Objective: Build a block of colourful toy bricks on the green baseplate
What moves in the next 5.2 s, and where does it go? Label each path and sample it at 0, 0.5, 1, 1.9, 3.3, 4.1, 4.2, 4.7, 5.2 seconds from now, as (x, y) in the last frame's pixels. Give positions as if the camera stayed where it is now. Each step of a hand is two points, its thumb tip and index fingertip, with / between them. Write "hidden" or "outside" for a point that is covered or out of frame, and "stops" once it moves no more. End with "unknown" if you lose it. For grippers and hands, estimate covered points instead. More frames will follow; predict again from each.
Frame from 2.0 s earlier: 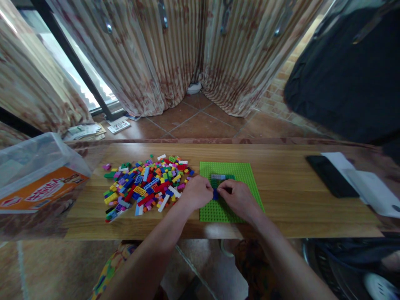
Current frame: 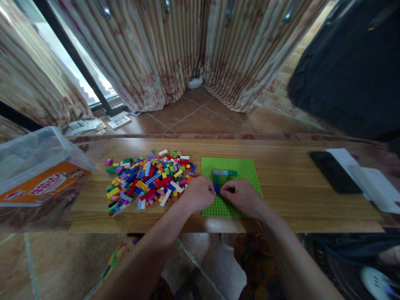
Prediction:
yellow toy brick: hidden hidden hidden hidden (141, 186) (177, 180) (186, 176) (244, 166) (240, 175)
left hand: (212, 193)/(214, 198) (212, 192)/(213, 199) (211, 185)/(214, 191) (205, 176)/(207, 185) (136, 188)/(140, 183) (180, 184)/(177, 183) (191, 179)/(188, 179) (212, 177)/(217, 170) (225, 183)/(228, 170)
right hand: (222, 191)/(219, 196) (222, 189)/(219, 194) (221, 184)/(218, 190) (229, 171)/(226, 176) (172, 193)/(170, 194) (179, 181)/(176, 180) (186, 176)/(183, 176) (243, 168)/(243, 166) (238, 179)/(239, 171)

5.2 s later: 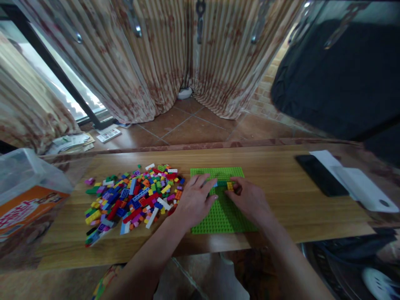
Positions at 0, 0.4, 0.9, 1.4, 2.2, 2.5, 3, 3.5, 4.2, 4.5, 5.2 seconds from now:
left hand: (215, 196)/(218, 182) (219, 199)/(220, 184) (218, 197)/(219, 184) (218, 199)/(223, 185) (218, 202)/(226, 190) (217, 202)/(225, 189) (218, 200)/(225, 188) (217, 199)/(222, 186) (218, 200)/(223, 186) (219, 199)/(224, 186) (220, 201)/(227, 193)

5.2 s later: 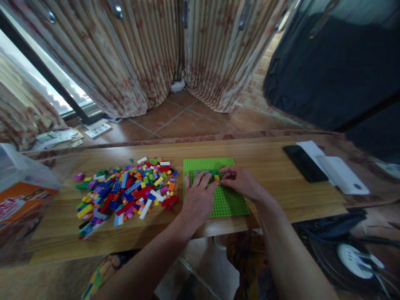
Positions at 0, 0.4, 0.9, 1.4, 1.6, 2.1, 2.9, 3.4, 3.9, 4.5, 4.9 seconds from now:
left hand: (212, 191)/(218, 184) (212, 191)/(218, 184) (211, 192)/(218, 184) (210, 192)/(219, 183) (211, 191)/(219, 182) (210, 191)/(219, 182) (155, 153)/(159, 147) (139, 156)/(143, 151) (142, 159)/(147, 154) (120, 155)/(124, 148) (125, 165)/(131, 164)
right hand: (220, 182)/(218, 174) (221, 182)/(218, 175) (220, 180)/(218, 175) (219, 176)/(219, 175) (220, 177)/(218, 175) (219, 176)/(217, 174) (201, 178)/(200, 179) (177, 189)/(173, 189) (169, 192)/(164, 191) (173, 187)/(168, 186) (167, 187)/(163, 188)

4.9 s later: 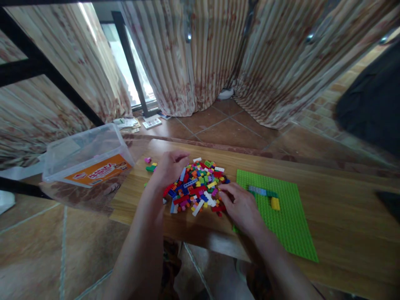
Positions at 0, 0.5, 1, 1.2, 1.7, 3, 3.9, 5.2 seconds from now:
left hand: (191, 160)/(193, 160) (204, 168)/(212, 162) (217, 177)/(225, 170) (217, 178)/(223, 176) (208, 181)/(212, 181) (175, 178)/(178, 175) (225, 183)/(221, 185) (230, 180)/(227, 184)
right hand: (221, 191)/(216, 191) (228, 186)/(223, 185) (235, 185)/(230, 183) (234, 185)/(229, 185) (231, 186)/(226, 186) (228, 188)/(224, 189) (220, 188)/(219, 177) (226, 182)/(227, 190)

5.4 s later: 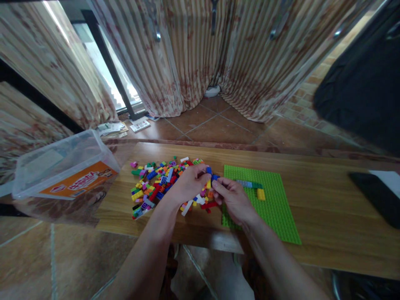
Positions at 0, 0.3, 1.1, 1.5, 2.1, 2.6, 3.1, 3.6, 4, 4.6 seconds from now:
small blue toy brick: (211, 173) (209, 175) (209, 145) (209, 145) (209, 145) (209, 145) (209, 145) (209, 145) (209, 145) hidden
left hand: (213, 177)/(212, 181) (209, 176)/(207, 183) (211, 177)/(211, 181) (217, 177)/(215, 180) (207, 172)/(205, 179) (197, 169)/(197, 177) (212, 176)/(203, 190) (198, 171)/(193, 181) (181, 161)/(179, 172) (135, 152)/(140, 158)
right hand: (211, 181)/(213, 189) (209, 183)/(209, 186) (205, 190)/(205, 177) (206, 188)/(206, 180) (206, 188)/(206, 176) (204, 189)/(202, 177) (206, 186)/(208, 174) (204, 187)/(205, 174) (212, 146)/(212, 147) (203, 142)/(204, 144)

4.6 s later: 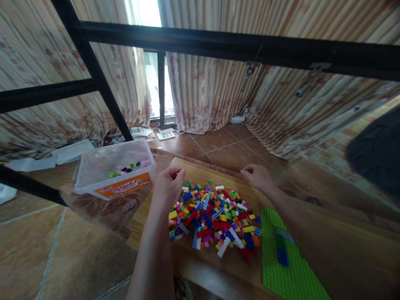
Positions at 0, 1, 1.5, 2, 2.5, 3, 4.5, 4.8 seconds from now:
small blue toy brick: hidden (197, 199) (335, 264) (321, 266) (309, 263) (307, 257) (310, 258) (311, 259)
left hand: (185, 171)/(185, 177) (179, 169)/(180, 172) (274, 217)/(275, 224) (296, 239)/(296, 242) (291, 249)/(296, 250) (290, 253)/(297, 252) (309, 265)/(305, 262) (313, 265)/(306, 267)
right hand: (240, 172)/(239, 173) (199, 205)/(196, 201) (335, 271)/(327, 260) (325, 274)/(319, 264) (311, 268)/(311, 267) (307, 263)/(310, 267) (313, 265)/(313, 270) (312, 265)/(314, 270)

